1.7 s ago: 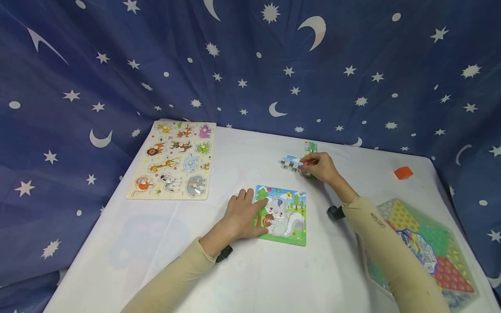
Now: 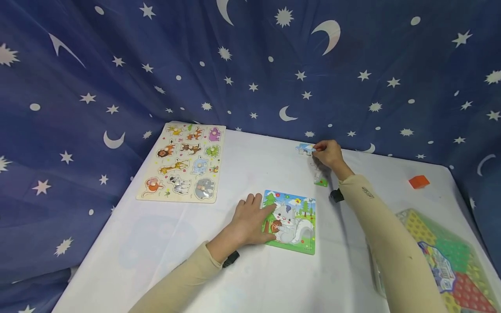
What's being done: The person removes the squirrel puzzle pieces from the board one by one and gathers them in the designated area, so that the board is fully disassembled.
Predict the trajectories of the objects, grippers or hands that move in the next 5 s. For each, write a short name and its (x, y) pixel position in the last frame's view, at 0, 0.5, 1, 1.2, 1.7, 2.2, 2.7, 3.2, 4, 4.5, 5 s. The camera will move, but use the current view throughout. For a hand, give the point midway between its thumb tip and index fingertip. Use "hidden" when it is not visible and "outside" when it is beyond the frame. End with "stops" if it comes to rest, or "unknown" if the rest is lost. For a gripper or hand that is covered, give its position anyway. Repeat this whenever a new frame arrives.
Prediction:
squirrel face puzzle piece: (285, 216) (285, 216) (285, 216) (285, 216) (285, 216) (285, 216) (285, 216) (285, 216) (286, 219) (286, 217) (292, 207)
right hand: (313, 151) (313, 151) (312, 151) (313, 152) (306, 168) (298, 194) (296, 215) (294, 221) (290, 222) (292, 219) (298, 209)

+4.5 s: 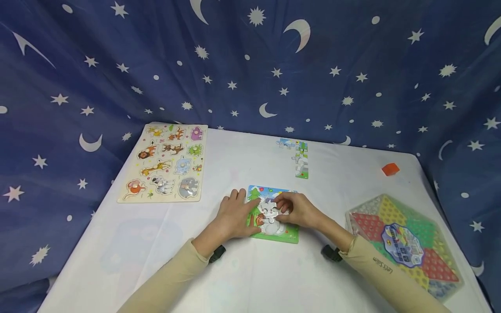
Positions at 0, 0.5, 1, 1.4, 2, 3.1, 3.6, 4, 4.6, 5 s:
squirrel face puzzle piece: (269, 210) (275, 200) (279, 184) (282, 177) (284, 168) (286, 155) stops
right hand: (274, 212) (279, 202) (284, 187) (286, 178) (287, 171) (288, 159) (288, 159) (288, 159) (288, 158) (283, 178)

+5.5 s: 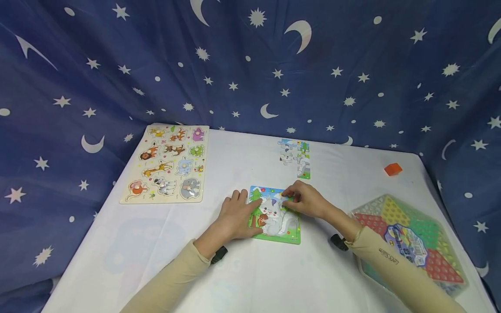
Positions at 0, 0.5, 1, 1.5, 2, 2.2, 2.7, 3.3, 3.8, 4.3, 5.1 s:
white squirrel body puzzle piece: (272, 228) (272, 228) (272, 228) (272, 228) (273, 228) (273, 228) (273, 227) (279, 205) (283, 180) (285, 173) (285, 171)
right hand: (282, 201) (279, 215) (275, 225) (274, 229) (274, 230) (273, 232) (273, 230) (280, 207) (286, 183) (287, 175) (287, 173)

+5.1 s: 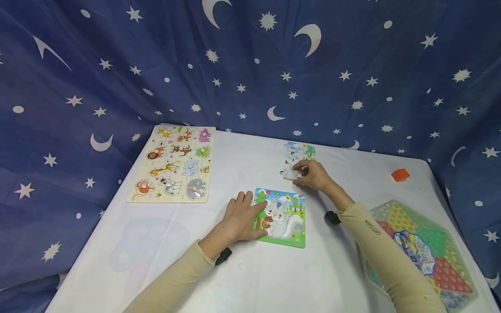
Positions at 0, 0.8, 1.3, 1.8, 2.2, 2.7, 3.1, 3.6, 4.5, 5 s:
right hand: (293, 176) (293, 176) (294, 175) (282, 187) (271, 205) (270, 207) (270, 206) (272, 205) (272, 202) (275, 195)

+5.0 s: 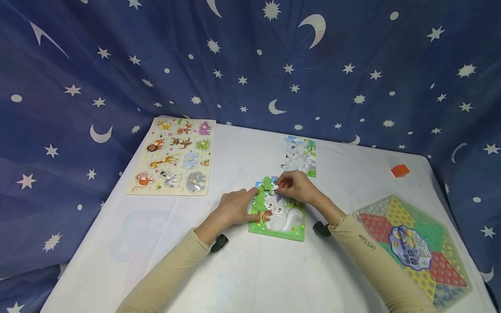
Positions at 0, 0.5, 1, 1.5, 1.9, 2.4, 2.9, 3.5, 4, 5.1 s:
green treetop puzzle piece: (269, 183) (272, 176) (275, 169) (276, 163) (276, 159) (276, 156) (276, 152) (275, 148) (276, 144) (277, 140)
right hand: (276, 190) (278, 181) (281, 174) (281, 168) (281, 164) (281, 160) (281, 157) (280, 152) (281, 148) (281, 143)

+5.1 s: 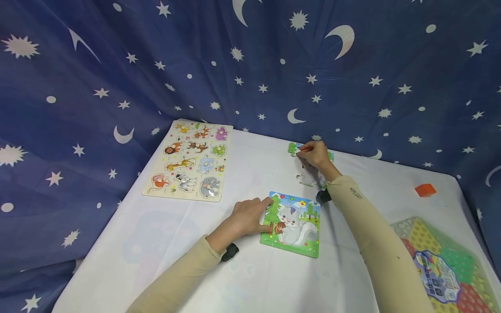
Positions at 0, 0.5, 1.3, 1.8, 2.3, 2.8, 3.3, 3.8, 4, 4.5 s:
right hand: (298, 152) (298, 152) (298, 152) (301, 158) (299, 168) (294, 187) (288, 212) (284, 218) stops

